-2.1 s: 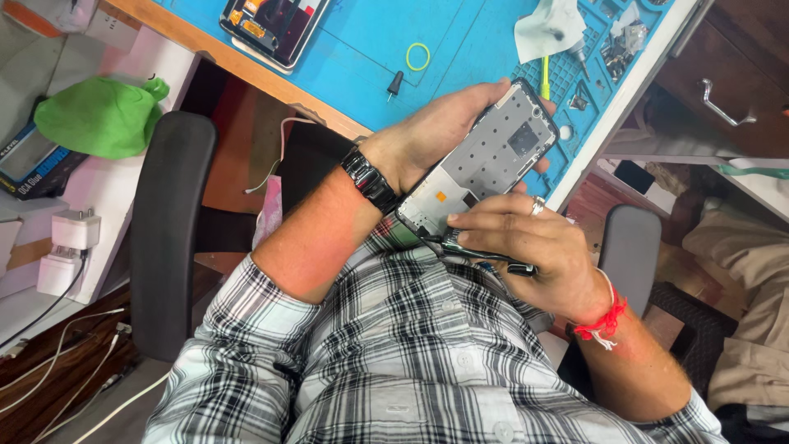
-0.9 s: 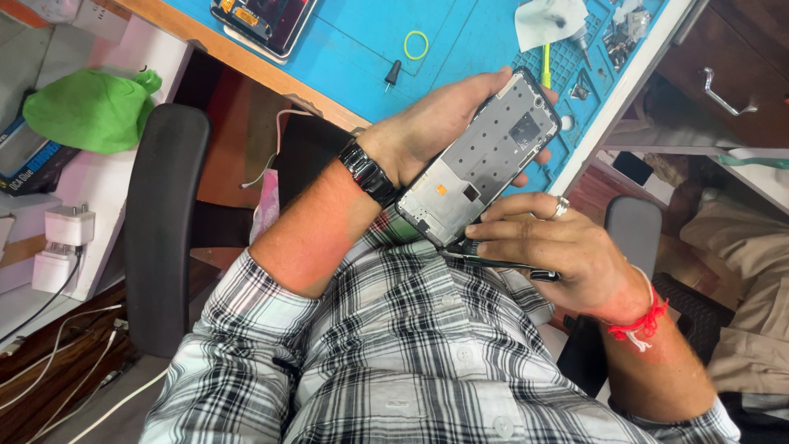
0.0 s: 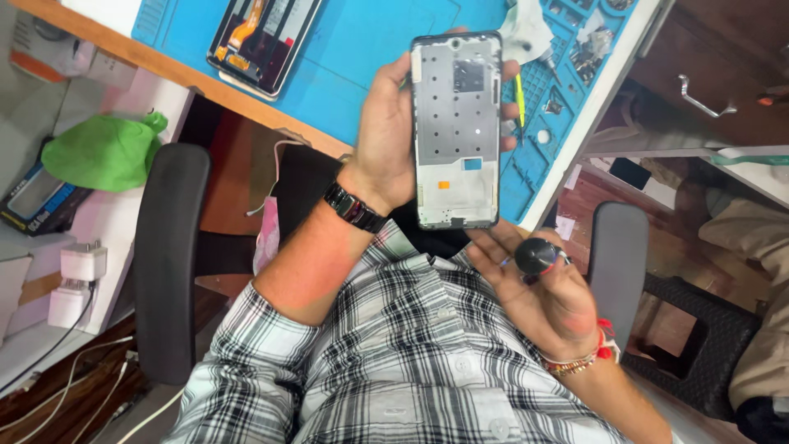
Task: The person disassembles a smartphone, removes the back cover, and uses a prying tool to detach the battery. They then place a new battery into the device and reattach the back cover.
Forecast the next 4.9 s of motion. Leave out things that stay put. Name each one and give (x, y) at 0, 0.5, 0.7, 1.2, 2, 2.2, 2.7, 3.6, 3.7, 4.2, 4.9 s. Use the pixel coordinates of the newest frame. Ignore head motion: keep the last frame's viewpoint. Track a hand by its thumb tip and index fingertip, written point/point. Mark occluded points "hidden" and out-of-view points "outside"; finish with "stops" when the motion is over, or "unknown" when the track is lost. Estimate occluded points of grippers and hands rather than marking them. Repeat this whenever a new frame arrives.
grey metal phone frame: (456, 131) (533, 118) (550, 126) (504, 135) (485, 140) (484, 141) (488, 143) (489, 145) (489, 146) (486, 146) (488, 138)
black glue tube with red and blue label: (535, 257) (697, 173) (731, 108) (705, 61) (519, 122) (524, 116) (526, 119) (526, 126) (525, 127) (521, 137) (511, 160)
left hand: (413, 51)/(479, 35) (370, 55)/(464, 75) (399, 76)/(491, 107) (441, 85)/(545, 115) (441, 109)/(503, 121) (445, 109)/(509, 119) (445, 108)/(508, 116) (446, 110)/(512, 125) (446, 109)/(514, 126) (445, 109)/(510, 131) (440, 103)/(505, 116)
right hand: (554, 265)/(533, 253) (721, 181)/(661, 157) (787, 106)/(752, 88) (761, 54)/(718, 36) (505, 119)/(525, 78) (506, 114)/(528, 74) (510, 116)/(527, 80) (510, 121)/(525, 89) (508, 122)/(523, 90) (507, 130)/(520, 99) (497, 152)/(507, 129)

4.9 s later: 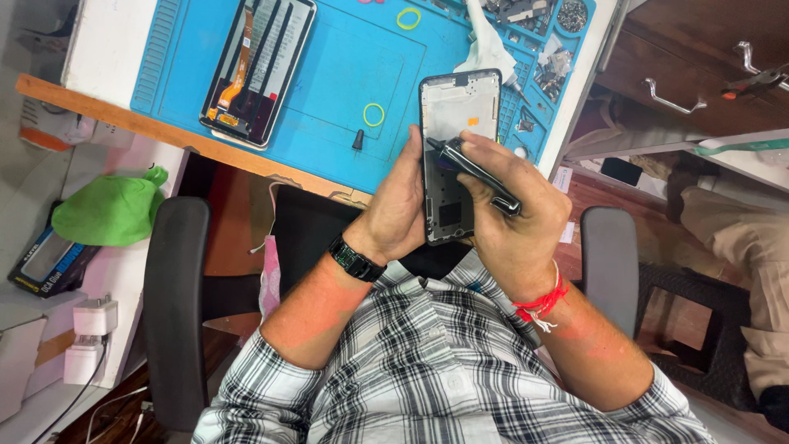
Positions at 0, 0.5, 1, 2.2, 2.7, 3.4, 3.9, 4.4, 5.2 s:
grey metal phone frame: (459, 155) (457, 154) (457, 154) (454, 149) (454, 150) (451, 147) (453, 155) (479, 185) (477, 186)
black glue tube with red and blue label: (478, 176) (475, 194) (475, 215) (471, 252) (472, 266) (471, 275) (525, 247) (462, 240) (458, 238)
left hand: (409, 129)/(472, 133) (407, 124)/(486, 128) (405, 122)/(485, 123) (400, 117)/(483, 121) (398, 119)/(481, 121) (396, 118)/(479, 120) (405, 115)/(485, 131) (466, 139)/(499, 177) (463, 139)/(498, 180)
right hand: (464, 170)/(470, 149) (461, 189)/(466, 167) (464, 212)/(465, 189) (460, 244)/(461, 224) (464, 259)/(460, 239) (463, 271)/(457, 248) (504, 256)/(505, 228) (461, 247)/(439, 220) (456, 243)/(431, 217)

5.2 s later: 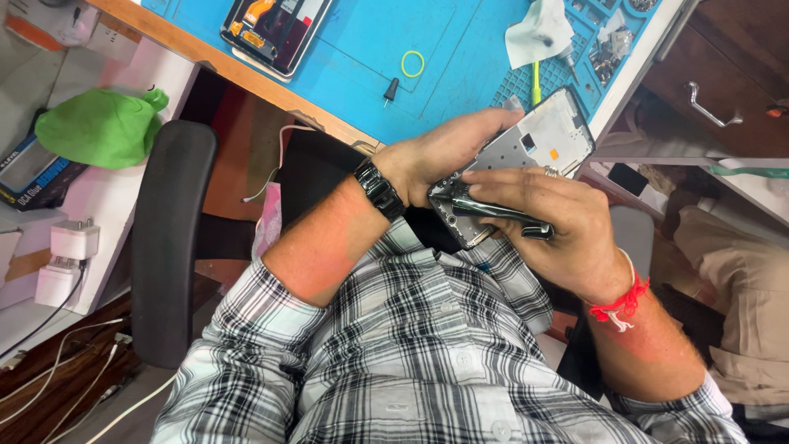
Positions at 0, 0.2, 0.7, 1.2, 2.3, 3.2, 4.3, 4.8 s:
grey metal phone frame: (515, 163) (513, 163) (513, 162) (512, 165) (509, 164) (399, 64) (337, 161) (391, 134)
black glue tube with red and blue label: (498, 213) (497, 219) (500, 220) (504, 224) (660, 115) (571, 121) hidden (545, 1)
black phone display panel: (279, 20) (279, 20) (279, 20) (279, 20) (279, 20) (279, 20) (296, 11) outside
left hand: (512, 109)/(539, 159) (512, 111)/(540, 156) (513, 112)/(542, 156) (516, 111)/(538, 162) (503, 109)/(555, 159) (335, 31)/(428, 22) (273, 141)/(366, 97) (332, 100)/(427, 68)
right hand: (491, 218)/(476, 186) (494, 224)/(474, 195) (500, 222)/(476, 199) (497, 226)/(480, 204) (647, 138)/(682, 96) (535, 142)/(573, 105) outside (565, 88)/outside

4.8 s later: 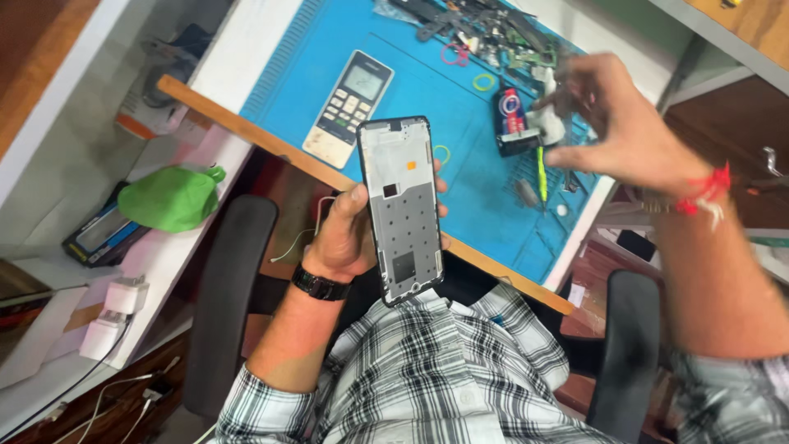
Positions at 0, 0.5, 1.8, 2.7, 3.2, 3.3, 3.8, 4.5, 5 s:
grey metal phone frame: (402, 208) (465, 198) (473, 157) (479, 166) (479, 172) (480, 172) (481, 173) (481, 179) (481, 184)
black phone display panel: (579, 105) (560, 157) (650, 133) (569, 130) (537, 151) (538, 160) (524, 169) (509, 184) (512, 189)
left hand: (355, 187)/(429, 155) (431, 165)/(490, 148) (468, 185)/(450, 115) (477, 195)/(466, 126) (482, 199)/(467, 126) (483, 200)/(468, 126) (485, 201)/(469, 125) (475, 220)/(457, 114) (471, 228)/(455, 123)
right hand: (544, 165)/(552, 68) (548, 180)/(538, 132) (576, 164)/(575, 101) (511, 165)/(521, 89) (505, 200)/(511, 126) (507, 208)/(510, 136) (500, 224)/(503, 152) (485, 233)/(485, 169) (485, 239)/(481, 181)

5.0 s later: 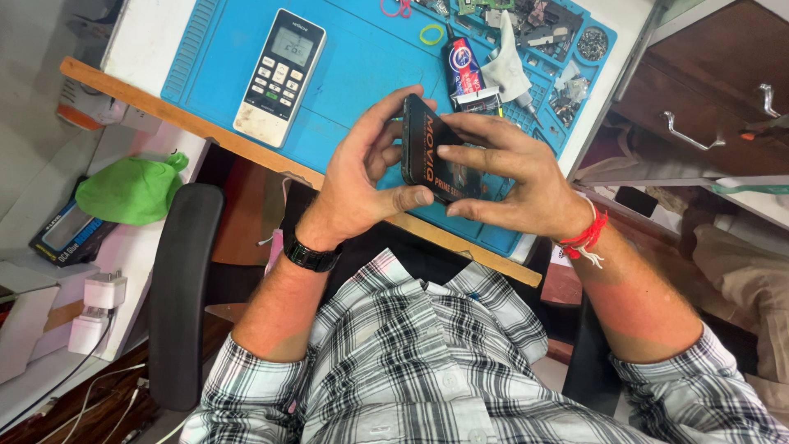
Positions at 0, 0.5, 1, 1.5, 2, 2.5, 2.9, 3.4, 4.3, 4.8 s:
black phone display panel: (449, 155) (448, 157) (456, 157) (463, 159) (465, 159) (461, 160) (451, 147) (452, 148) (479, 170) (506, 136)
left hand: (429, 202)/(412, 89) (426, 201)/(412, 88) (427, 208)/(417, 90) (402, 137)/(418, 104) (404, 137)/(418, 106) (401, 134)/(417, 106) (362, 122)/(378, 97) (359, 124)/(371, 97) (433, 178)/(443, 131) (468, 173)/(465, 148)
right hand: (451, 214)/(442, 151) (452, 215)/(440, 151) (456, 217)/(442, 153) (460, 203)/(439, 160) (463, 208)/(439, 161) (460, 204)/(438, 161) (538, 147)/(556, 90) (545, 145)/(528, 136) (556, 153)/(556, 138) (517, 158)/(508, 126)

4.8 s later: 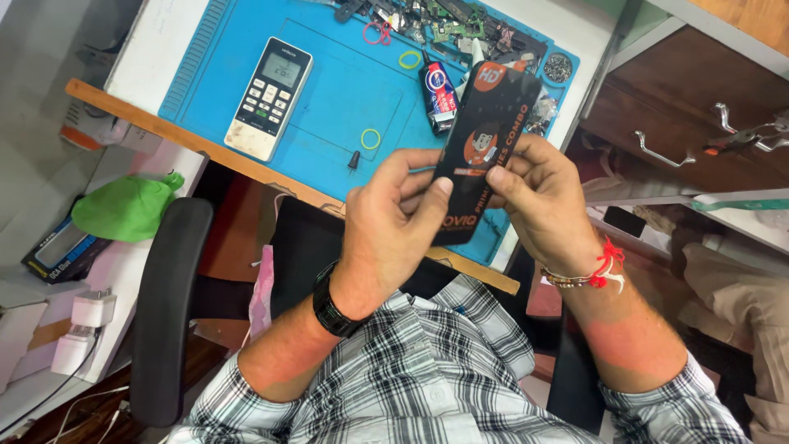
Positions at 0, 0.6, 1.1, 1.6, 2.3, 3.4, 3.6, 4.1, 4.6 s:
black phone display panel: (481, 150) (475, 188) (459, 195) (460, 174) (474, 172) (445, 206) (445, 206) (444, 193) (469, 197)
left hand: (444, 185)/(443, 162) (474, 206)/(455, 194) (461, 170)/(444, 168) (460, 176)/(432, 195) (432, 166)/(423, 133) (433, 191)/(442, 158) (426, 187)/(439, 153) (408, 156)/(413, 137) (449, 179)/(460, 162)
right hand: (493, 171)/(485, 142) (493, 190)/(470, 170) (478, 186)/(462, 162) (472, 191)/(455, 166) (488, 192)/(492, 168) (476, 216)/(467, 184) (477, 216)/(468, 183) (480, 198)/(476, 160) (475, 194)/(487, 146)

